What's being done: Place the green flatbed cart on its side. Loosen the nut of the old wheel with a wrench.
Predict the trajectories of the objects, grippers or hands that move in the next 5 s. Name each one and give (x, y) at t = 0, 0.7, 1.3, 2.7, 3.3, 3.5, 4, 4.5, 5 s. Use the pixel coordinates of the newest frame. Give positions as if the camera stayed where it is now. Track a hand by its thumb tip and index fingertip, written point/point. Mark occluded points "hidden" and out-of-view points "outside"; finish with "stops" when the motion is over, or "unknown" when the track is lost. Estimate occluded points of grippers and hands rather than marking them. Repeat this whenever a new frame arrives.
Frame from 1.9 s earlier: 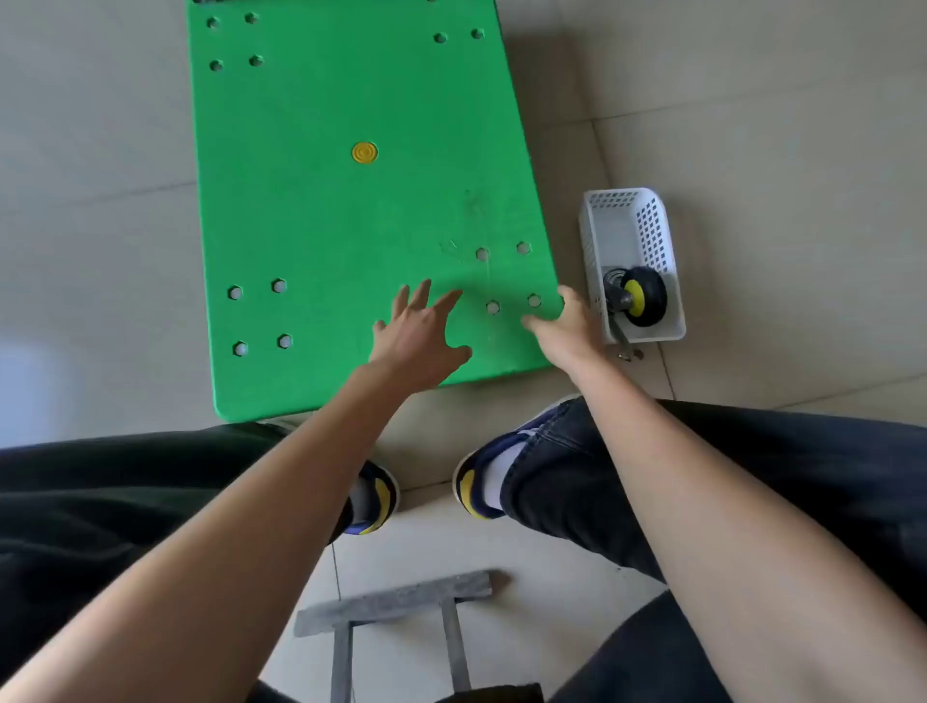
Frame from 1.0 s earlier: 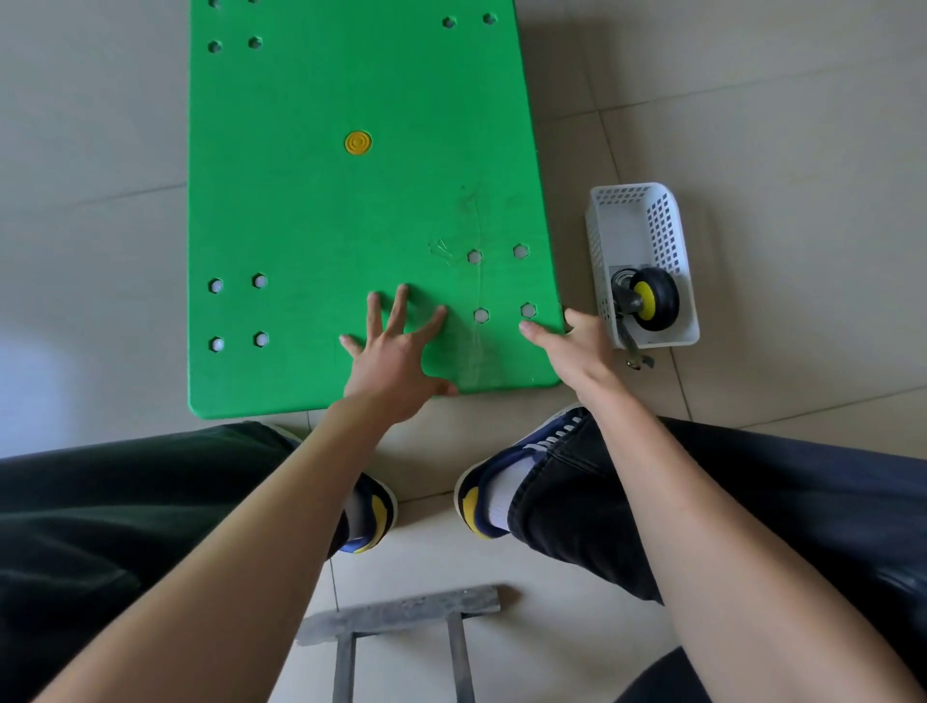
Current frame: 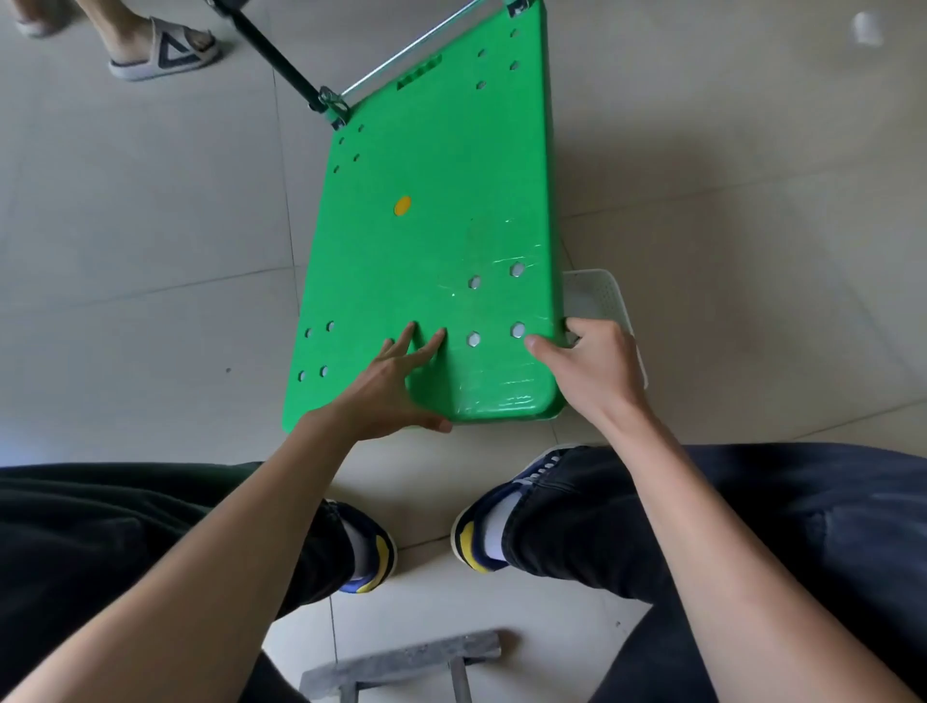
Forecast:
green flatbed cart: (427, 225) (398, 178) (339, 157) (294, 171) (269, 176) (261, 180) (247, 180) (263, 193) (263, 193)
silver open-end wrench: (589, 385) (589, 385) (589, 385) (589, 385) (589, 385) (589, 385) (592, 374) (595, 364) (591, 385)
left hand: (453, 432)/(443, 326) (426, 395)/(400, 287) (390, 390)/(346, 272) (366, 273)/(283, 189) (272, 310)/(219, 201) (261, 315)/(207, 206) (351, 292)/(359, 270) (506, 379)/(508, 358) (509, 379)/(512, 366)
right hand: (531, 337)/(543, 355) (438, 265)/(444, 254) (346, 240)/(363, 244) (391, 239)/(384, 199) (361, 250)/(381, 208) (362, 255)/(386, 211) (475, 307)/(482, 271) (595, 377)/(585, 376) (595, 383)/(593, 383)

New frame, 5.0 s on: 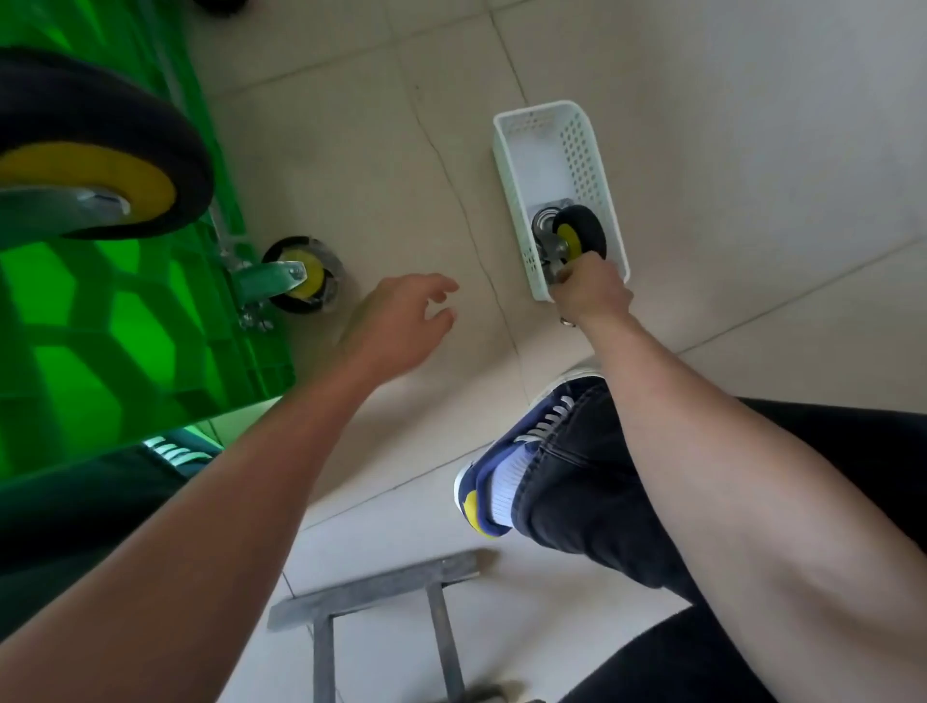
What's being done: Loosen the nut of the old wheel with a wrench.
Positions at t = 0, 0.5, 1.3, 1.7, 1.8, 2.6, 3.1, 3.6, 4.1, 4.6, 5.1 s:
green flatbed cart: (101, 246) (101, 246) (101, 246) (101, 246) (101, 246) outside outside outside outside outside outside
silver open-end wrench: (559, 287) (570, 301) (372, 311) (274, 369) (240, 391) outside hidden hidden hidden hidden hidden
left hand: (452, 310)/(454, 287) (440, 313)/(444, 287) (269, 429)/(284, 348) (115, 534)/(138, 421) (57, 564)/(83, 435) unknown
right hand: (564, 285)/(561, 282) (585, 298)/(570, 297) (456, 161)/(400, 187) (336, 316)/(341, 199) (329, 326)/(306, 238) outside outside outside outside outside outside

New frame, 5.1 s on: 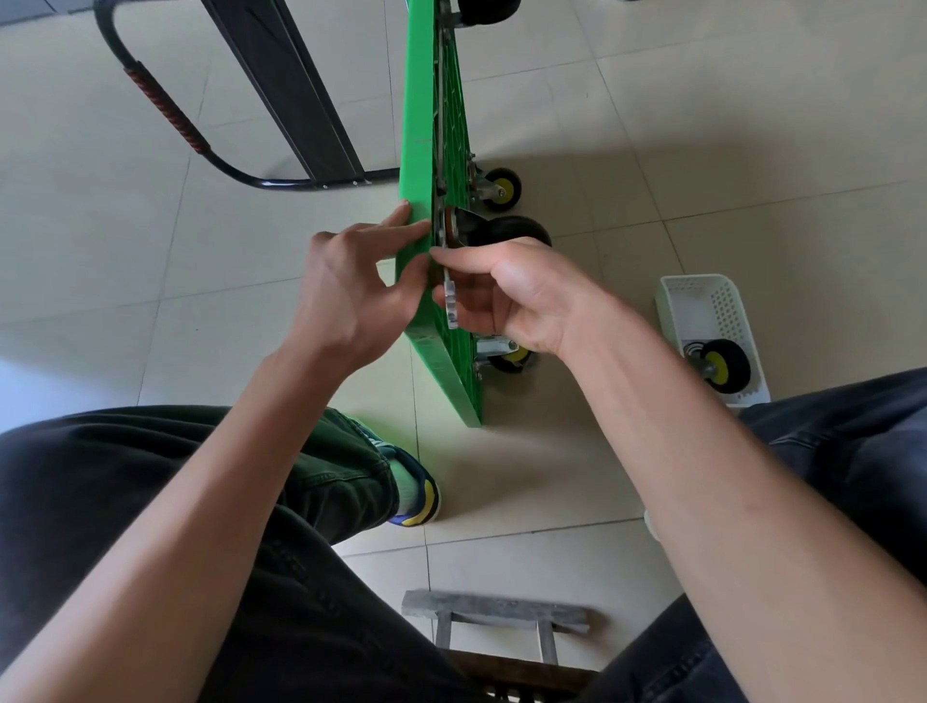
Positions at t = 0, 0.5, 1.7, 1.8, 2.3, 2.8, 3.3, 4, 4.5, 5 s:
silver open-end wrench: (449, 287) (449, 288) (463, 329) (464, 327) (489, 339) (488, 332) (476, 325) (472, 317) (454, 322) (484, 258)
left hand: (419, 259)/(423, 218) (401, 261)/(421, 222) (430, 267)/(427, 218) (432, 268)/(427, 222) (431, 269)/(425, 222) (431, 271)/(425, 221) (431, 269)/(425, 221) (432, 269)/(427, 222) (407, 258)/(423, 220) (440, 272)/(426, 219)
right hand: (429, 263)/(432, 264) (434, 275)/(435, 280) (453, 337)/(440, 339) (450, 334)/(440, 338) (471, 326)/(466, 313) (465, 302)/(459, 308) (454, 292)/(448, 298) (454, 281)/(447, 286) (445, 294)/(438, 295) (477, 291)/(466, 266)

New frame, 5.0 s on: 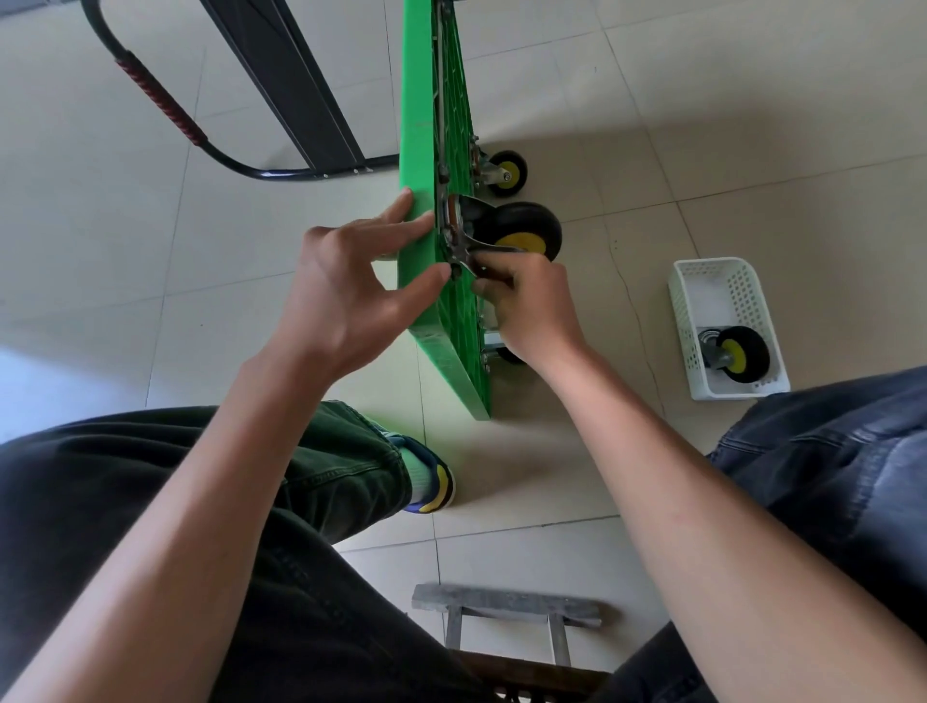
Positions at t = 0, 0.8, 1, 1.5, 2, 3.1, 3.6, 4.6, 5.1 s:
green flatbed cart: (436, 178) (433, 181) (432, 183) (429, 193) (427, 208) (431, 212) stops
silver open-end wrench: (487, 249) (481, 329) (485, 323) (470, 324) (445, 350) (484, 356) (469, 356) (438, 352) (449, 357)
left hand: (438, 268)/(422, 210) (424, 280)/(417, 215) (420, 285)/(415, 220) (418, 300)/(414, 238) (406, 326)/(407, 260) (409, 317)/(413, 262) (410, 314)/(408, 257) (404, 307)/(407, 256) (395, 301)/(410, 258)
right hand: (480, 285)/(468, 258) (460, 295)/(451, 309) (459, 287)/(454, 306) (441, 288)/(441, 305) (431, 329)/(426, 332) (472, 334)/(462, 309) (447, 329)/(446, 324) (430, 321)/(423, 318) (440, 333)/(434, 311)

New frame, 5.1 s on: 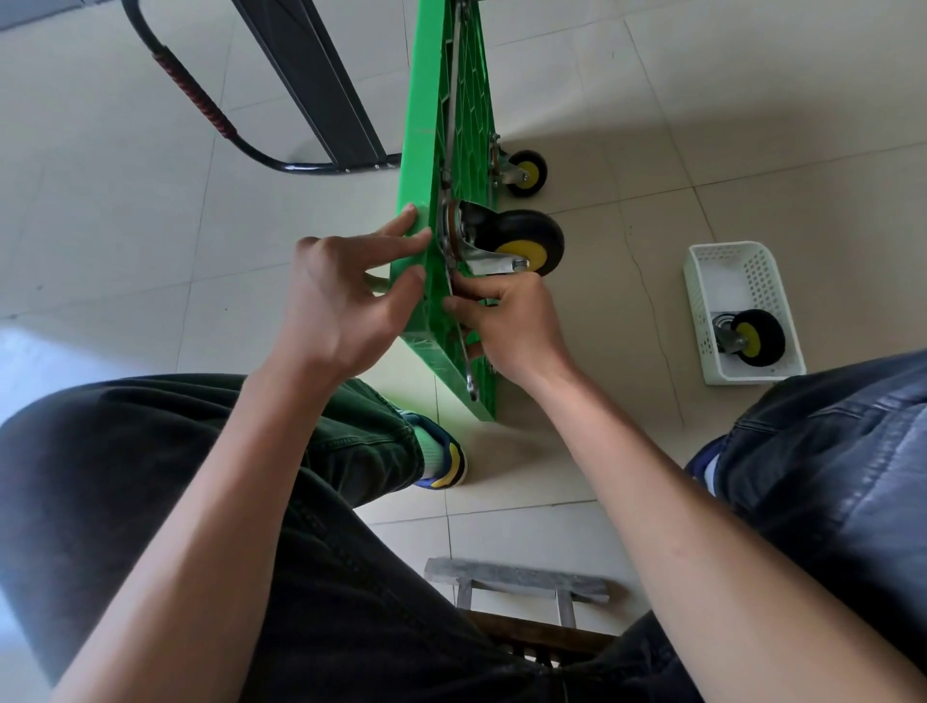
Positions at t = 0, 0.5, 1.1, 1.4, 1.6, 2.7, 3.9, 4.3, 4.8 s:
silver open-end wrench: (461, 326) (475, 253) (486, 313) (483, 306) (477, 304) (469, 255) (468, 311) (465, 316) (464, 319)
right hand: (451, 302)/(446, 281) (483, 292)/(477, 258) (463, 277)/(461, 285) (458, 271)/(455, 279) (451, 271)/(452, 280) (471, 290)/(462, 264) (446, 276)/(445, 287) (447, 277)/(444, 288) (453, 295)/(450, 283)

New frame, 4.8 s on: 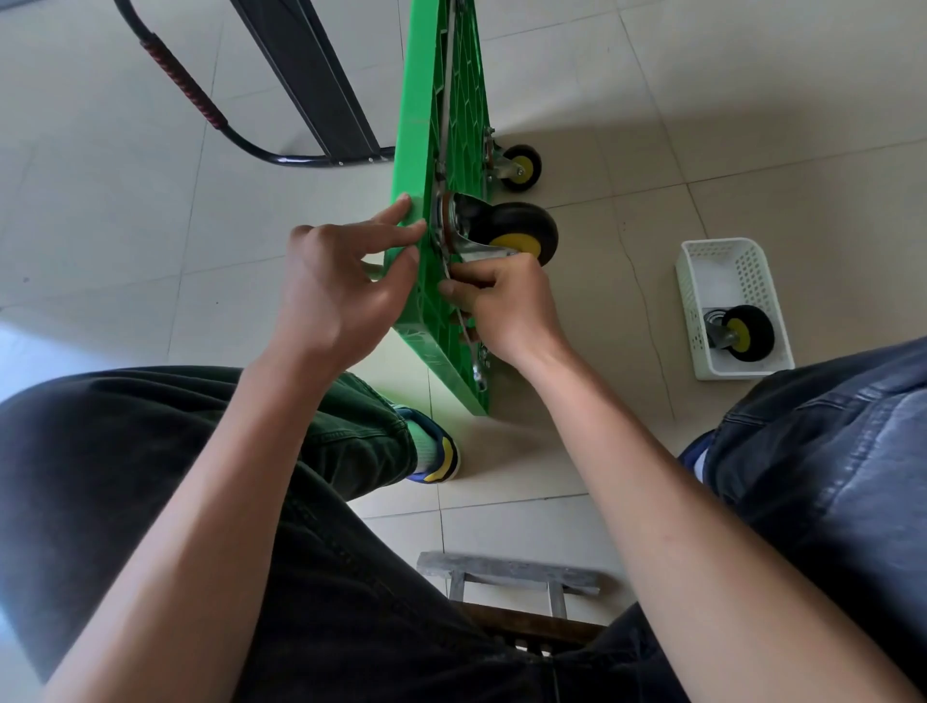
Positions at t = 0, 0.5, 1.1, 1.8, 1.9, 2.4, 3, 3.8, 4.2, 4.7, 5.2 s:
silver open-end wrench: (459, 312) (475, 246) (481, 307) (448, 317) (451, 316) (463, 248) (480, 319) (461, 304) (461, 315) (464, 258) (475, 314)
right hand: (447, 287)/(445, 275) (472, 283)/(468, 255) (456, 265)/(455, 277) (434, 274)/(435, 285) (441, 277)/(441, 281) (475, 273)/(457, 253) (455, 278)/(455, 284) (440, 259)/(439, 269) (445, 278)/(449, 274) (474, 276)/(462, 255) (455, 273)/(451, 278)

